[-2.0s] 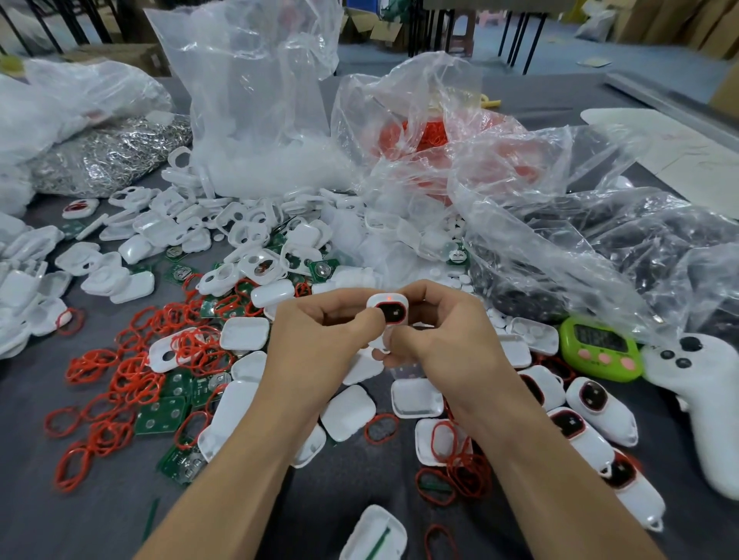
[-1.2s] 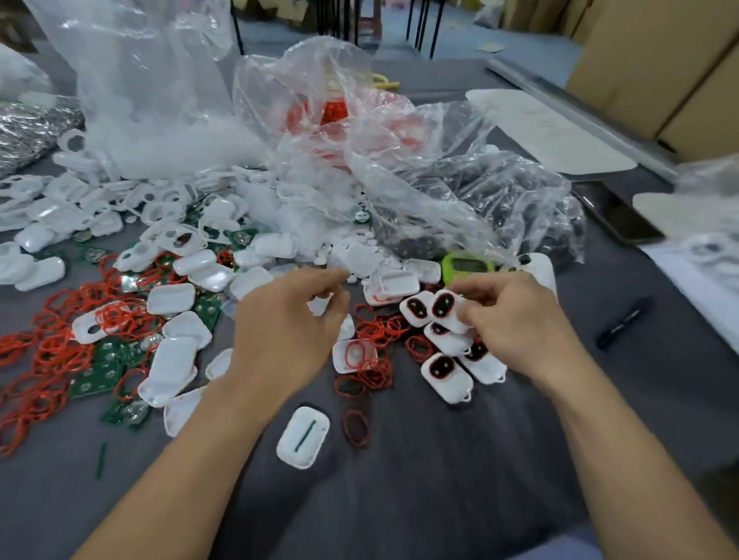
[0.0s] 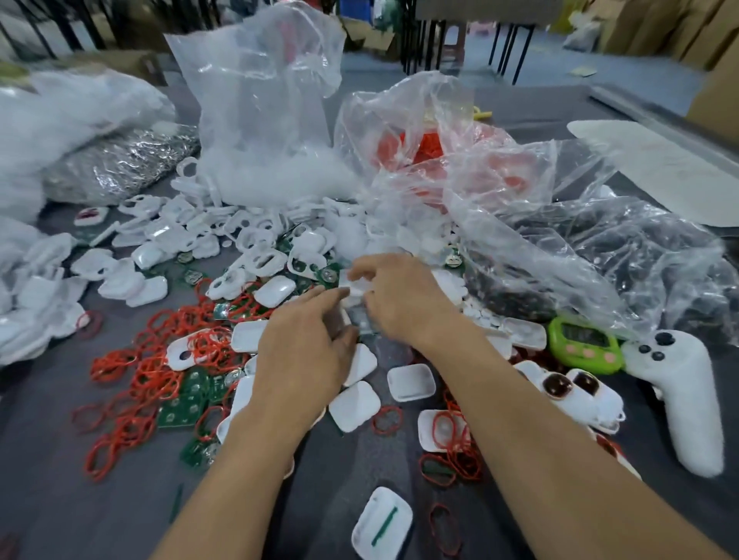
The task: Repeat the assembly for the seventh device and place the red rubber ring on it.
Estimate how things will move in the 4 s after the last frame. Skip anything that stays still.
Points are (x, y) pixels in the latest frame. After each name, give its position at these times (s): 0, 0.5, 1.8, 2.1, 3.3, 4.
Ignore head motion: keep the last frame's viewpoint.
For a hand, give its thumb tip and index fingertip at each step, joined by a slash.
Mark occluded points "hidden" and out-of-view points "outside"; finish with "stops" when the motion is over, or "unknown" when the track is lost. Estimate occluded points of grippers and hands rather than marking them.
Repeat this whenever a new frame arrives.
white plastic front housing with cutouts: hidden hidden (330, 307) (322, 324) (344, 321) (373, 342)
left hand: (349, 327)/(350, 291) (336, 294)/(343, 284) (328, 300)/(337, 286) (327, 285)/(335, 312) (373, 297)/(381, 321) (351, 291)/(405, 335)
right hand: (372, 295)/(351, 275) (410, 283)/(406, 283) (420, 303)/(414, 310) (453, 385)/(444, 376) (388, 336)/(382, 303) (378, 343)/(373, 314)

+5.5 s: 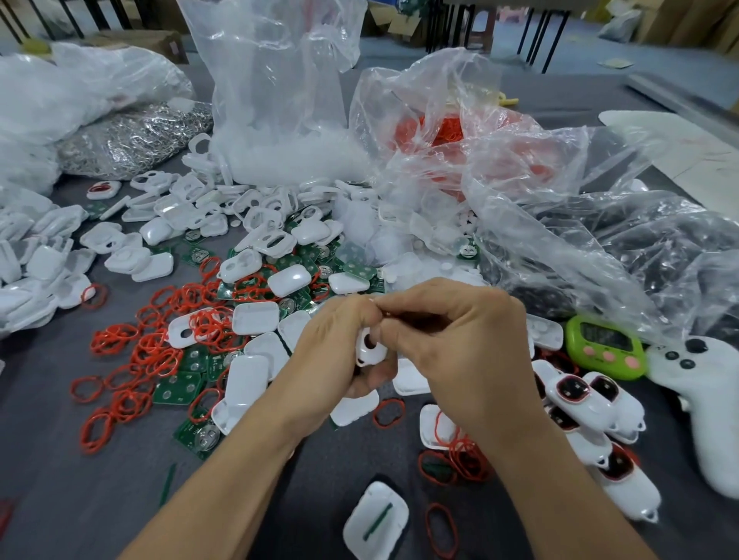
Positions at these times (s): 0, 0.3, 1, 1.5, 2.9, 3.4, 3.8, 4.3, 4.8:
white plastic front housing with cutouts: (369, 342) (378, 333) (374, 336) (404, 329) (393, 296) (396, 298) (399, 303) stops
red rubber ring: hidden (383, 315) (378, 318) (410, 302) (394, 284) (393, 285) (397, 291) stops
black oval silicone pad: hidden hidden hidden hidden hidden hidden hidden (429, 282) (466, 279)
left hand: (375, 329)/(369, 354) (384, 309)/(433, 320) (393, 313)/(397, 335) (398, 294)/(434, 268) (396, 300)/(399, 265) (389, 302)/(414, 273) (392, 303)/(413, 277) (394, 302)/(406, 279) (394, 302)/(409, 283)
right hand: (377, 326)/(371, 303) (393, 326)/(390, 298) (383, 322)/(385, 308) (409, 317)/(404, 300) (462, 259)/(458, 256) (540, 232)/(506, 234) (565, 197)/(554, 192) (443, 286)/(441, 274) (453, 279)/(437, 276)

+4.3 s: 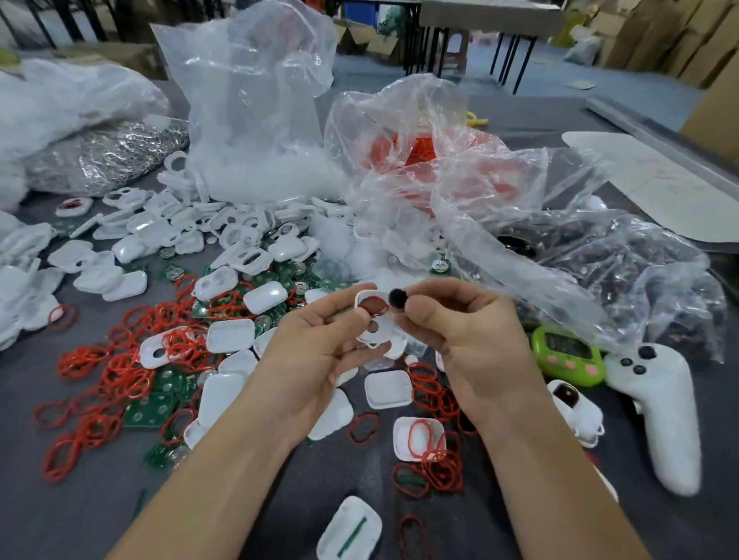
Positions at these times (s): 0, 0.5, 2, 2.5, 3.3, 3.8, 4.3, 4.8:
white plastic front housing with cutouts: (374, 316) (373, 321) (371, 334) (327, 313) (333, 328) (334, 327) (343, 327) (347, 319)
black oval silicone pad: (398, 299) (432, 296) (369, 321) (325, 303) (327, 312) (329, 318) (338, 317) (341, 311)
left hand: (368, 317)/(379, 295) (367, 318)/(382, 299) (361, 328)/(381, 308) (325, 300)/(341, 301) (342, 321)/(352, 306) (337, 313)/(356, 302) (344, 303)/(360, 298) (345, 304)/(364, 290)
right hand: (411, 302)/(409, 291) (420, 296)/(405, 293) (373, 313)/(379, 332) (483, 274)/(450, 271) (441, 268)/(435, 273) (378, 311)/(378, 315) (367, 329)/(367, 324) (369, 322)/(367, 321)

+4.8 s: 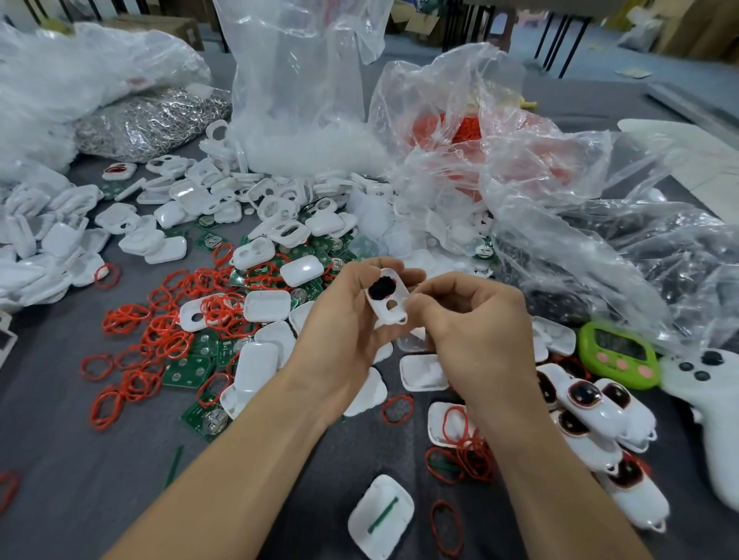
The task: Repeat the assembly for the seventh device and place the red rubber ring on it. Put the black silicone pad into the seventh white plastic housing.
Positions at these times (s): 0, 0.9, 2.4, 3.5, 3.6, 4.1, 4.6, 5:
white plastic front housing with cutouts: (388, 297) (390, 304) (421, 293) (384, 273) (376, 268) (324, 243) (335, 247) (345, 253)
black oval silicone pad: (382, 288) (386, 296) (419, 280) (381, 265) (373, 260) (322, 238) (333, 241) (343, 246)
small white round button: (406, 300) hidden (423, 307) (386, 283) (378, 278) (325, 253) (336, 257) (347, 262)
left hand: (388, 280)/(407, 268) (394, 288)/(410, 273) (405, 277)/(437, 255) (369, 257)/(402, 262) (358, 253)/(395, 256) (308, 233)/(348, 228) (316, 234)/(355, 232) (327, 237)/(359, 235)
right hand: (409, 302)/(408, 300) (390, 303)/(394, 303) (432, 290)/(414, 301) (470, 257)/(448, 246) (463, 250)/(438, 241) (382, 256)/(364, 259) (415, 249)/(402, 244) (401, 249)/(403, 251)

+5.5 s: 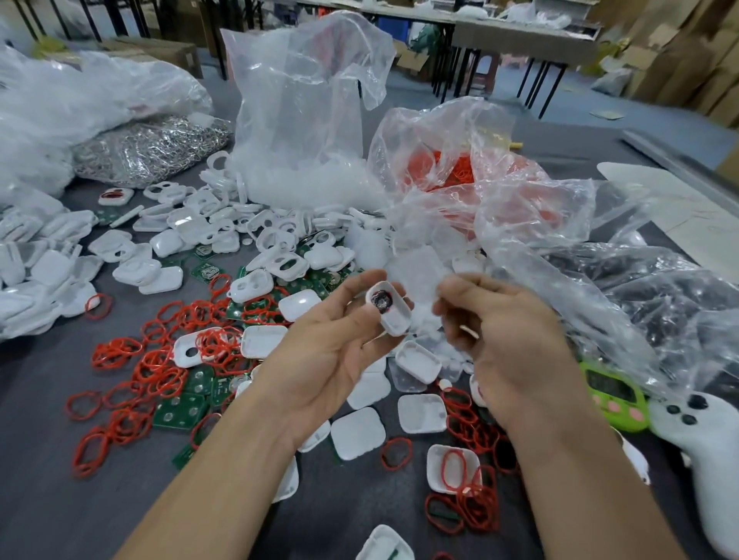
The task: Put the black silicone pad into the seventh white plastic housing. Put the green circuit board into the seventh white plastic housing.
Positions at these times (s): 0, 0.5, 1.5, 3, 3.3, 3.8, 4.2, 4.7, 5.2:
white plastic front housing with cutouts: (389, 307) (403, 320) (402, 324) (325, 282) (339, 289) (342, 290) (349, 293) (357, 300) (364, 305)
black oval silicone pad: (382, 300) (398, 312) (399, 313) (322, 274) (336, 280) (338, 282) (346, 285) (355, 292) (362, 297)
translucent plastic insert: (425, 275) (404, 316) (402, 321) (325, 280) (339, 287) (342, 288) (349, 292) (357, 299) (364, 304)
green circuit board with coin battery: hidden hidden hidden (375, 290) (422, 303) (379, 411) (395, 394) (415, 372) (434, 351)
left hand: (385, 308)/(388, 276) (396, 325)/(408, 288) (391, 311)/(418, 288) (313, 272)/(344, 259) (330, 279)/(358, 267) (331, 280)/(355, 268) (338, 283)/(363, 270) (347, 291)/(372, 276) (354, 294)/(380, 282)
right hand: (434, 288)/(436, 295) (427, 315)/(420, 320) (422, 314)/(425, 291) (393, 282)/(368, 280) (423, 298)/(417, 302) (407, 426)/(373, 390) (407, 422)/(388, 419) (421, 425)/(387, 424) (442, 344)/(428, 346)

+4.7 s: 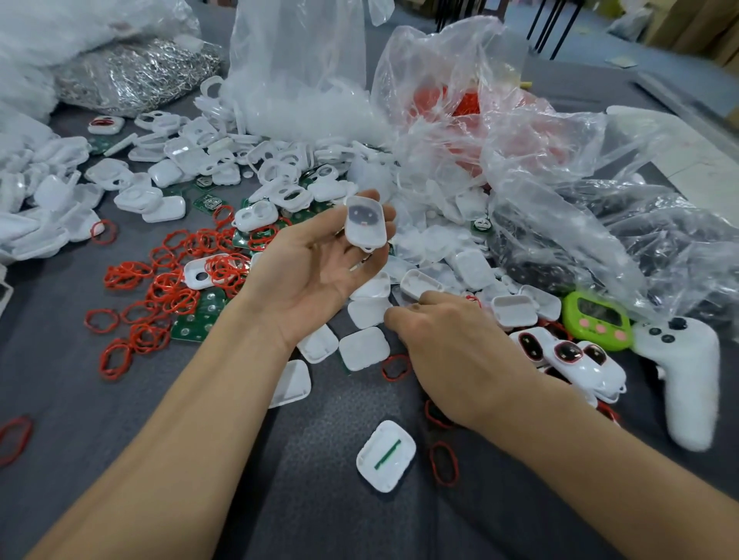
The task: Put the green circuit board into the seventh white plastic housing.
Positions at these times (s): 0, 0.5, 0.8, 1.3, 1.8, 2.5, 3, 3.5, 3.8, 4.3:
white plastic front housing with cutouts: (365, 223) (371, 229) (391, 250) (401, 256) (403, 255) (406, 252) (404, 245) (409, 247) (406, 249) (400, 270)
black oval silicone pad: (363, 215) (369, 220) (389, 238) hidden hidden hidden hidden hidden hidden hidden
translucent plastic insert: (365, 222) (371, 228) (389, 248) hidden hidden hidden hidden hidden hidden hidden
green circuit board with coin battery: (419, 293) (438, 273) (416, 237) (405, 248) (407, 252) (408, 247) (406, 241) (409, 243) (407, 241) (401, 265)
left hand: (356, 212)/(380, 200) (362, 217)/(387, 207) (384, 232)/(415, 226) (393, 238)/(424, 230) (397, 237)/(426, 231) (399, 233)/(424, 227) (392, 228)/(423, 215) (400, 236)/(423, 214) (405, 251)/(422, 221) (398, 277)/(419, 245)
right hand: (424, 338)/(393, 338) (446, 268)/(433, 268) (430, 231)/(434, 226) (419, 234)/(418, 234) (424, 235)/(420, 236) (413, 221)/(415, 220) (472, 196)/(468, 203) (412, 242)/(407, 226) (406, 244)/(406, 231) (413, 252)/(403, 243)

